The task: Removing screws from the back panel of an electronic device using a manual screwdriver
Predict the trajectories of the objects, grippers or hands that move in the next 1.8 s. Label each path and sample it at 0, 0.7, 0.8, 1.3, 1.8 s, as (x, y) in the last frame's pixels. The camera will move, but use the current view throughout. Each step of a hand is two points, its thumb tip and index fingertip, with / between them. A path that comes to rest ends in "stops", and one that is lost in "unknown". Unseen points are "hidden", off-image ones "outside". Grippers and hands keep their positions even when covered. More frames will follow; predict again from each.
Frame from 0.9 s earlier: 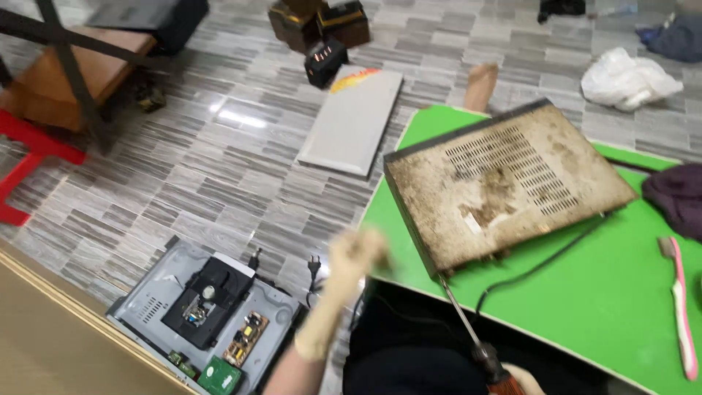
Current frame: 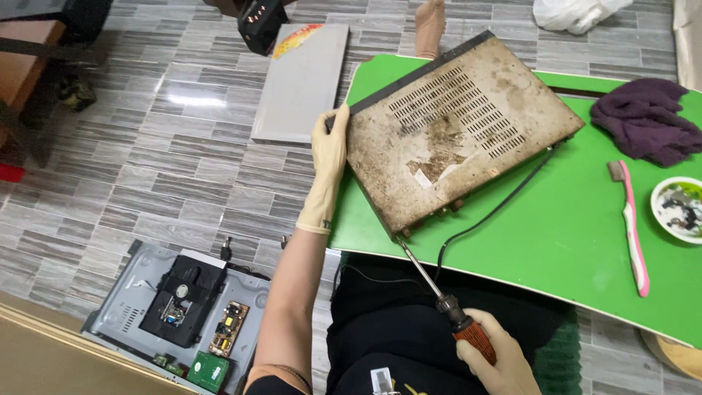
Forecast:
screwdriver with orange and black handle: (452, 309) (444, 300) (438, 299) (430, 297) (423, 303)
left hand: (344, 111)/(344, 115) (337, 92)/(348, 99) (342, 94)/(348, 100) (366, 125)/(347, 102) (385, 177)/(398, 158)
right hand: (461, 351)/(457, 321) (455, 337)/(446, 310) (452, 335)/(443, 309) (444, 329)/(435, 309) (443, 315)/(415, 307)

